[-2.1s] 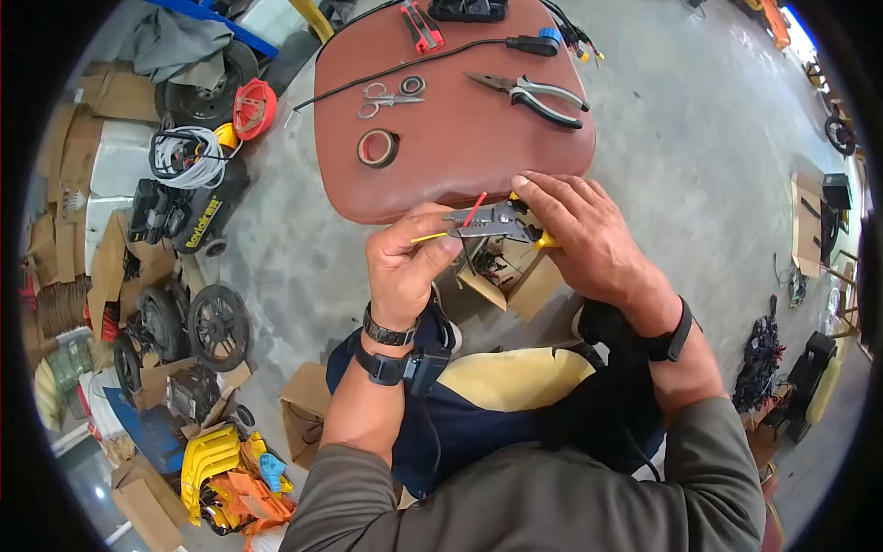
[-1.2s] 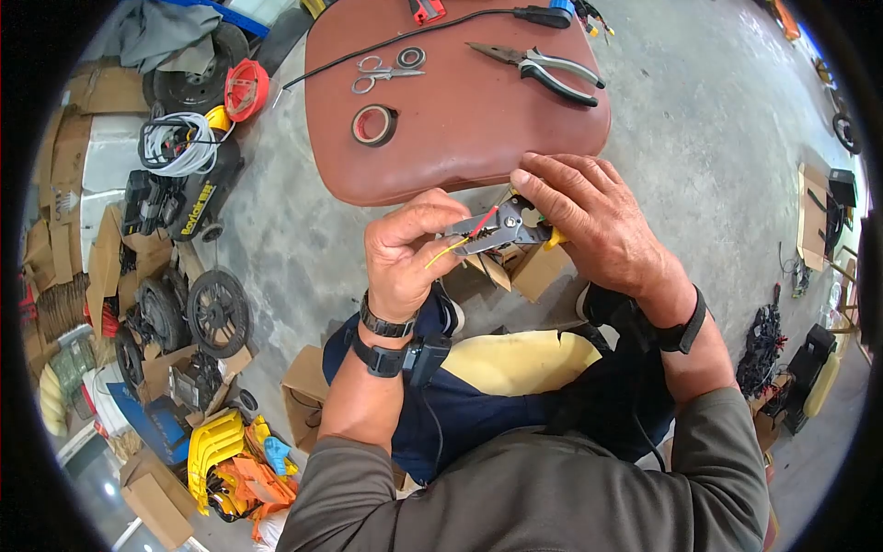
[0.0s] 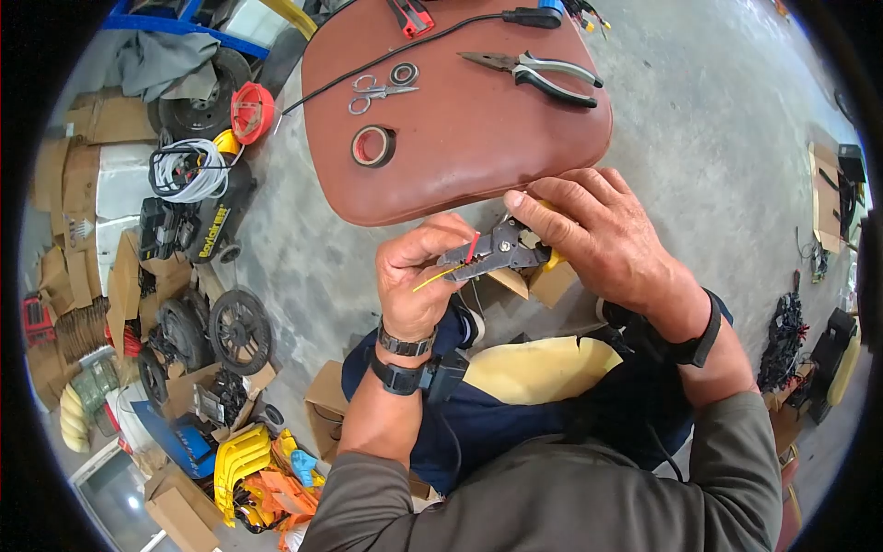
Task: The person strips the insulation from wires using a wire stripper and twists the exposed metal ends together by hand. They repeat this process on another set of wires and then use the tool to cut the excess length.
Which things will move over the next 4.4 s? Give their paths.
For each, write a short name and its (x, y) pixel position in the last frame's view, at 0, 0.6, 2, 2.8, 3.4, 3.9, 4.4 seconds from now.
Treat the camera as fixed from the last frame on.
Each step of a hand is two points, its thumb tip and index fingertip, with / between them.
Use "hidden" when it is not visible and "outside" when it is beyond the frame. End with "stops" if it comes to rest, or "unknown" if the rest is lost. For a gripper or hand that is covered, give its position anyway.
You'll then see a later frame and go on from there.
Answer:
yellow-handled wire stripper: (516, 247) (515, 244) (522, 236) (504, 231) (516, 236) (520, 235) (530, 235)
black cable with red, yellow and black wire ends: (465, 264) (460, 260) (467, 246) (460, 235) (469, 254) (478, 261) (494, 274)
left hand: (465, 282)/(467, 246) (468, 278)/(464, 243) (463, 253)/(456, 221) (448, 246)/(461, 231) (456, 271)/(466, 229) (463, 279)/(481, 245) (475, 285)/(501, 267)
right hand: (556, 240)/(516, 195) (553, 236)/(515, 191) (543, 236)/(535, 205) (534, 238)/(514, 177) (535, 221)/(525, 191) (538, 208)/(526, 184) (548, 196)/(542, 179)

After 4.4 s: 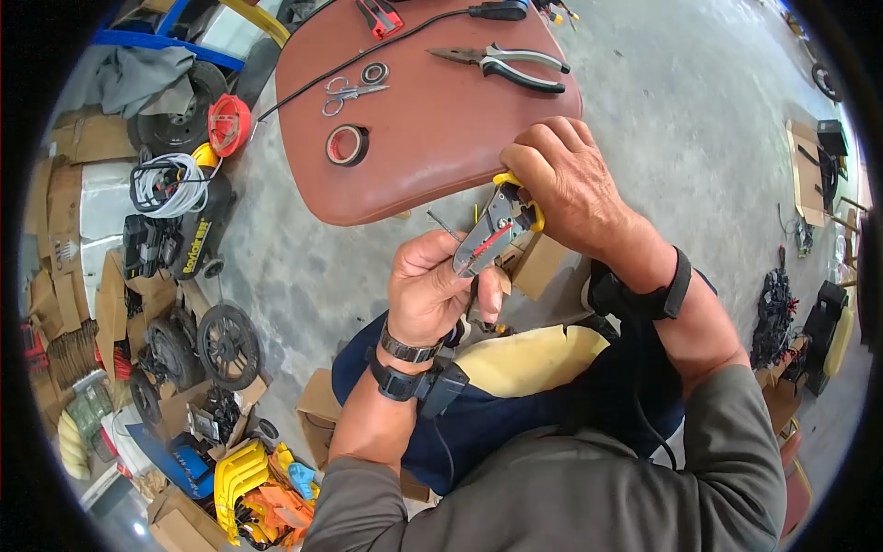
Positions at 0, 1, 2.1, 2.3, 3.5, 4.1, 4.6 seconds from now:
black cable with red, yellow and black wire ends: (470, 257) (456, 227) (459, 217) (462, 219) (466, 230) (474, 241) (470, 240)
left hand: (452, 269)/(477, 249) (471, 238)/(461, 210) (472, 225)/(469, 209) (466, 228)/(460, 215) (483, 238)/(461, 223) (489, 255)/(468, 230) (485, 254)/(464, 231)
right hand: (520, 179)/(513, 162) (529, 202)/(515, 178) (527, 217)/(505, 176) (521, 229)/(508, 199) (545, 218)/(529, 178) (549, 207)/(535, 173) (547, 204)/(528, 168)

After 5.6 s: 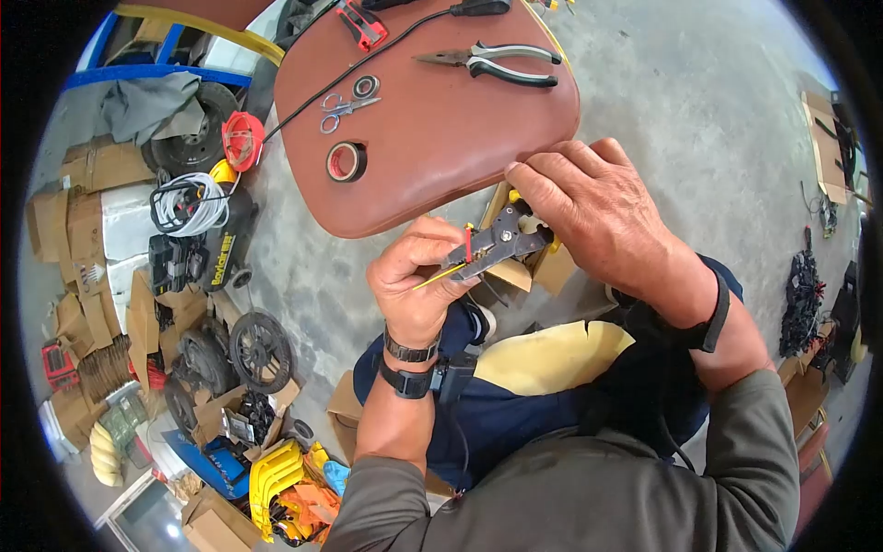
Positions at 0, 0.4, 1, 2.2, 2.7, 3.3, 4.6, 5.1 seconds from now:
yellow-handled wire stripper: (515, 233) (514, 238) (516, 235) (513, 236) (509, 231) (458, 214) (499, 230) (509, 237)
black cable with red, yellow and black wire ends: (465, 262) (463, 271) (467, 264) (464, 258) (442, 239) (403, 215) (460, 228) (484, 233)
left hand: (482, 281)/(460, 250) (477, 295)/(463, 262) (481, 288)/(464, 254) (478, 276)/(458, 251) (454, 248)/(442, 233) (403, 218)/(416, 213) (440, 229)/(462, 229) (466, 233)/(484, 237)
right hand: (548, 211)/(528, 176) (547, 210)/(525, 173) (552, 209)/(530, 175) (550, 216)/(533, 183) (542, 219)/(549, 208) (494, 222)/(485, 195) (501, 263)/(485, 198) (513, 270)/(510, 232)

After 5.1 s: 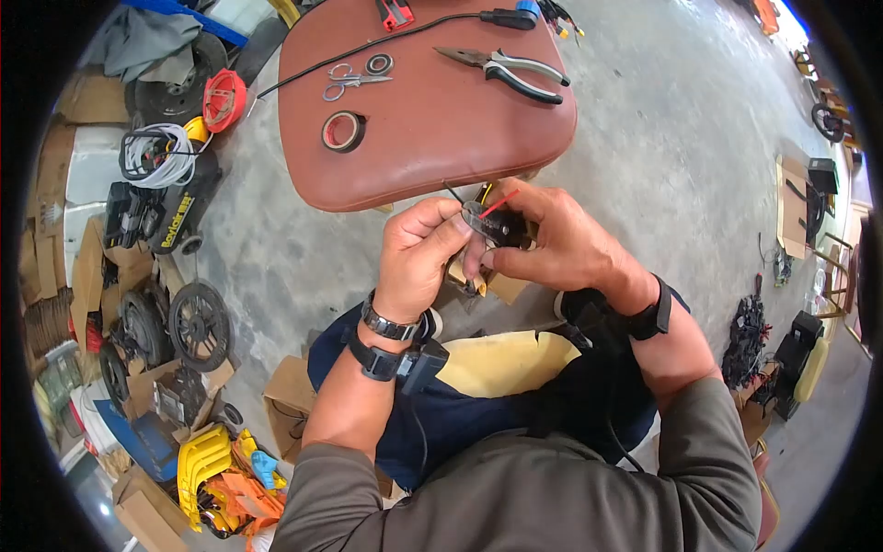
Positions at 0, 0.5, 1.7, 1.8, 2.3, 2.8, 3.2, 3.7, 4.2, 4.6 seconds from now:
yellow-handled wire stripper: (498, 228) (493, 236) (489, 200) (492, 206) (514, 213) (509, 216) (500, 217) (496, 219) (491, 219) (490, 214)
black cable with red, yellow and black wire ends: (477, 219) (476, 230) (444, 183) (446, 189) (462, 202) (464, 201) (453, 204) (447, 205) stops
left hand: (462, 216)/(476, 224) (471, 241)/(477, 240) (438, 191)/(447, 198) (443, 201)/(450, 202) (468, 215)/(460, 205) (476, 211)/(461, 207) (470, 209)/(451, 212) (465, 210)/(445, 208) (462, 207)/(438, 212) (459, 205)/(443, 208)
right hand: (499, 259)/(499, 224) (486, 263)/(476, 248) (496, 228)/(479, 184) (499, 235)/(481, 191) (529, 235)/(516, 198) (522, 242)/(521, 218) (511, 246)/(507, 219) (505, 249)/(499, 216) (497, 252)/(491, 213) (501, 242)/(484, 202)

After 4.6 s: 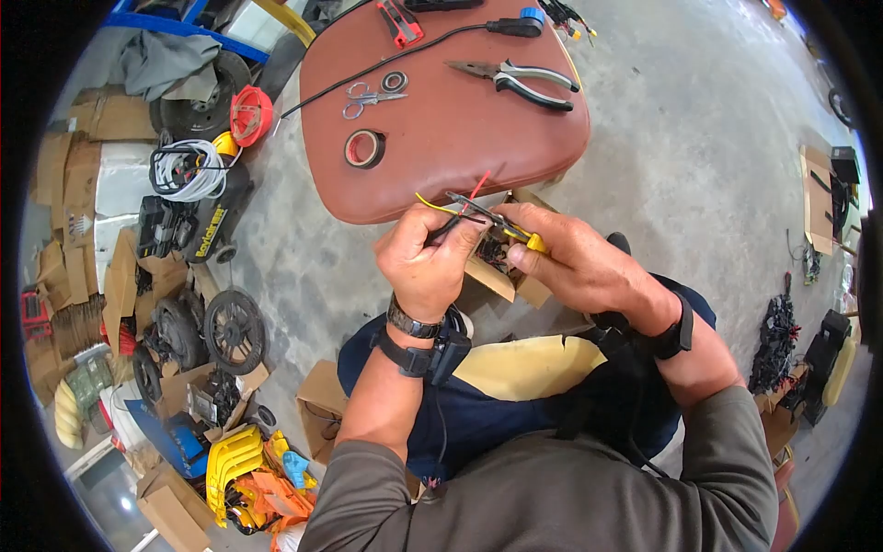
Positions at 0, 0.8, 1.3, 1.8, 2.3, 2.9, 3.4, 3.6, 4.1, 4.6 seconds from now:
yellow-handled wire stripper: (505, 225) (505, 219) (509, 223) (507, 224) (499, 221) (484, 212) (492, 237) (492, 239) (528, 259) (527, 305)
black cable with red, yellow and black wire ends: (459, 214) (462, 205) (464, 209) (458, 212) (449, 209) (435, 199) (460, 227) (461, 237) (494, 260) (503, 316)
left hand: (475, 217)/(459, 221) (466, 217)/(455, 206) (486, 220)/(473, 208) (483, 218)/(464, 222) (477, 213)/(454, 219) (459, 199)/(437, 220) (489, 235)/(463, 235) (480, 242)/(464, 242) (490, 273)/(489, 260) (495, 317)/(496, 310)
right hand: (516, 252)/(499, 213) (515, 242)/(497, 196) (522, 240)/(504, 203) (514, 251)/(497, 211) (509, 239)/(489, 203) (494, 236)/(487, 200) (496, 270)/(484, 244) (489, 268)/(481, 242) (516, 293)/(520, 258) (526, 329)/(522, 308)

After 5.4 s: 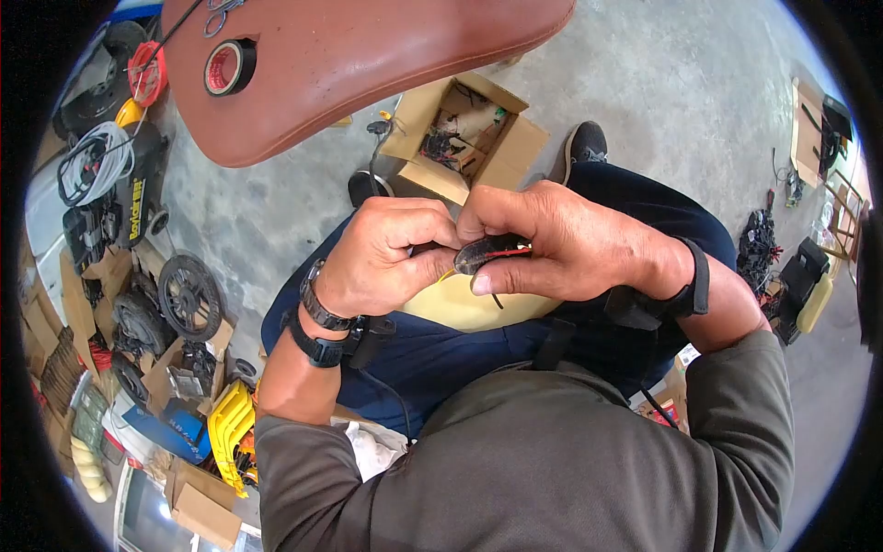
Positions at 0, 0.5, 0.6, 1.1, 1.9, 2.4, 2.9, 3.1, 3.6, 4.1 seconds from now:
yellow-handled wire stripper: (494, 250) (583, 211) (572, 182) (528, 108) (471, 108) (457, 127) (466, 142) (463, 146) (465, 156) (461, 155)
black cable with red, yellow and black wire ends: (457, 265) (419, 245) (418, 215) (421, 148) (353, 138) (366, 122) (390, 157) (393, 172) (405, 171) (404, 171)
left hand: (452, 257)/(451, 250) (416, 255)/(411, 243) (419, 229)/(414, 212) (418, 167)/(419, 152) (354, 153)/(352, 129) (366, 140)/(367, 120) (401, 179)/(391, 159) (408, 193)/(395, 162) (418, 194)/(401, 164) (416, 197)/(401, 165)
right hand: (483, 285)/(477, 242) (555, 278)/(528, 208) (564, 235)/(534, 179) (489, 144)/(471, 109) (454, 165)/(414, 100) (455, 182)/(415, 132) (498, 156)/(447, 67) (506, 143)/(452, 58) (502, 149)/(449, 63) (505, 150)/(446, 70)

